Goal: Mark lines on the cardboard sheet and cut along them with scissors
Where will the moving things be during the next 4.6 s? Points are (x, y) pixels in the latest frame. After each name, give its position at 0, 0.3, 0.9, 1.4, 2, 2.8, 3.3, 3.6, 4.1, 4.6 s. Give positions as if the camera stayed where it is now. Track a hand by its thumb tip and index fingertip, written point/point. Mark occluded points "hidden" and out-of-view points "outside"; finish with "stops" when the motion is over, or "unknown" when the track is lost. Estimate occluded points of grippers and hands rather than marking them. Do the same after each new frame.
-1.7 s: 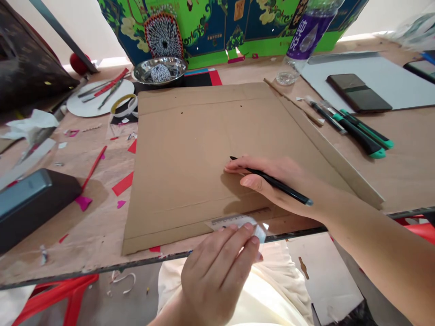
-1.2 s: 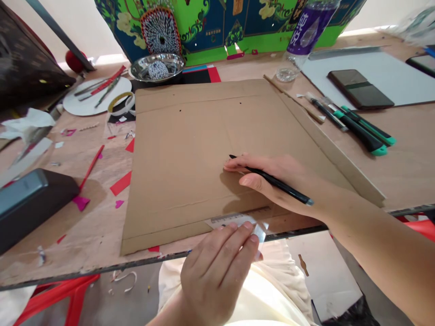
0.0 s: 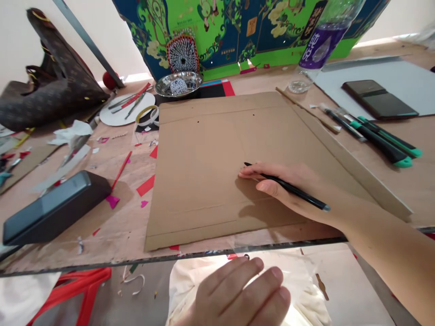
black pen: (288, 187) (288, 186) (294, 182) (296, 181) (294, 182) (297, 181) (201, 232) (196, 217) (197, 229) (217, 216)
clear triangle ruler: (262, 264) (226, 248) (197, 246) (197, 242) (196, 243) (198, 242) (176, 245) (174, 245) (171, 244) (182, 242)
left hand: (280, 305)/(284, 298) (222, 283)/(231, 270) (192, 277)/(201, 264) (188, 272)/(201, 259) (189, 272)/(201, 261) (191, 269)/(202, 260) (188, 273)/(199, 266) (190, 271)/(201, 265) (191, 270)/(200, 264) (194, 270)/(201, 263)
right hand: (257, 184)/(243, 177) (258, 185)/(243, 177) (260, 177)/(247, 174) (263, 175)/(250, 174) (260, 176)/(246, 175) (264, 176)/(248, 172) (173, 242)/(164, 253) (174, 233)/(173, 241) (172, 243)/(179, 246) (197, 232)/(197, 238)

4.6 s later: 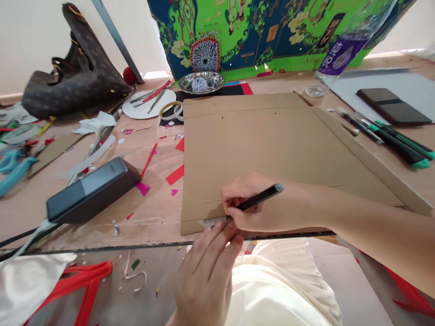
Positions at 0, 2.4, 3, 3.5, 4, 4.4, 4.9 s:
black pen: (257, 199) (392, 203) (353, 199) (353, 200) (350, 202) (325, 208) (217, 204)
clear triangle ruler: (219, 224) (241, 222) (229, 224) (230, 224) (217, 226) (216, 229) (190, 231)
left hand: (233, 249)/(241, 242) (235, 251)/(252, 249) (226, 256)/(239, 247) (229, 257)/(238, 245) (214, 259)/(227, 246) stops
right hand: (236, 214)/(237, 219) (348, 189)/(334, 192) (337, 190)/(325, 196) (336, 190)/(323, 195) (338, 192)/(326, 197) (307, 200)/(299, 204) (196, 225)/(188, 229)

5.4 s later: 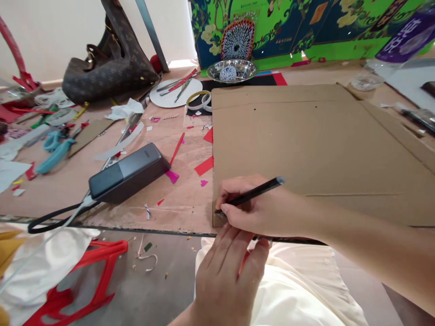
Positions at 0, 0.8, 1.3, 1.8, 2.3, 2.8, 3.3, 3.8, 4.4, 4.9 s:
black pen: (250, 195) (242, 192) (240, 188) (240, 188) (241, 187) (254, 194) (289, 187) (350, 179) outside outside
clear triangle ruler: (224, 221) (223, 222) (224, 221) (224, 221) (224, 220) (230, 219) (246, 216) (256, 218) (339, 246) (328, 220)
left hand: (254, 252)/(264, 244) (252, 253)/(263, 243) (250, 251)/(264, 241) (246, 251)/(265, 240) (246, 251)/(263, 242) (249, 252)/(262, 241) (247, 252)/(264, 239) (251, 254)/(267, 240) (347, 282)/(357, 277) (342, 255)/(348, 242)
right hand: (231, 211)/(226, 219) (226, 211)/(225, 218) (234, 212)/(235, 218) (232, 211)/(233, 217) (232, 210)/(235, 215) (245, 212)/(253, 215) (285, 207)/(292, 216) (317, 201)/(323, 210) outside/(413, 204) outside/(417, 203)

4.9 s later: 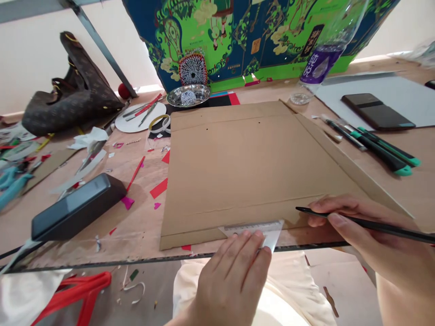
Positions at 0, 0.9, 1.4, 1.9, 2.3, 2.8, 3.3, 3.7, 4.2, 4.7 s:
black pen: (367, 225) (370, 224) (383, 226) (379, 229) (285, 216) (268, 210) (269, 211) (268, 211) (264, 212) (257, 198)
clear triangle ruler: (254, 234) (258, 228) (260, 227) (252, 228) (237, 231) (234, 230) (233, 231) (233, 231) (234, 231) (240, 229)
left hand: (258, 267)/(268, 253) (259, 261)/(270, 248) (259, 259)/(272, 247) (262, 259)/(272, 249) (260, 263)/(272, 256) (262, 261)/(272, 254) (262, 260)/(271, 253) (262, 258)/(273, 254) stops
right hand: (327, 210)/(317, 210) (330, 215)/(323, 214) (336, 217)/(328, 216) (315, 220)/(309, 221) (254, 224)/(249, 227) (243, 224)/(241, 226) (243, 224)/(243, 226) (243, 225)/(241, 229) (241, 225)/(242, 231) (247, 219)/(248, 222)

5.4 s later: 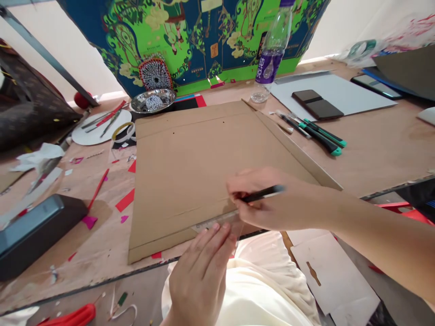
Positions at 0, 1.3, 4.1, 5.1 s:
black pen: (260, 195) (347, 173) (321, 183) (304, 189)
clear triangle ruler: (217, 224) (273, 213) (235, 218) (233, 219)
left hand: (223, 255)/(233, 245) (280, 246)/(288, 228) (233, 249)/(243, 231) (235, 251)/(244, 233)
right hand: (245, 204)/(249, 208) (304, 169)/(299, 173) (295, 182)/(283, 173) unknown

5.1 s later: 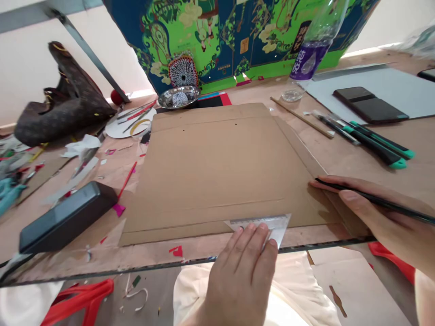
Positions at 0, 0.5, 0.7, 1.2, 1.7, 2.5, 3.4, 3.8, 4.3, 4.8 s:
black pen: (364, 206) (352, 210) (343, 226) (267, 199) (256, 202) (242, 192) (274, 196) (403, 184) (412, 194) (401, 178)
clear triangle ruler: (262, 227) (256, 230) (246, 228) (240, 228) (239, 233) (242, 227) (248, 223) (266, 245) (315, 236) (306, 221)
left hand: (265, 264)/(274, 244) (266, 263)/(273, 246) (262, 261)/(273, 245) (259, 262)/(273, 241) (258, 259)/(273, 243) (258, 255)/(272, 243) (258, 256)/(273, 242) (289, 290)/(300, 281) (333, 282)/(336, 265) (313, 259)/(326, 237)

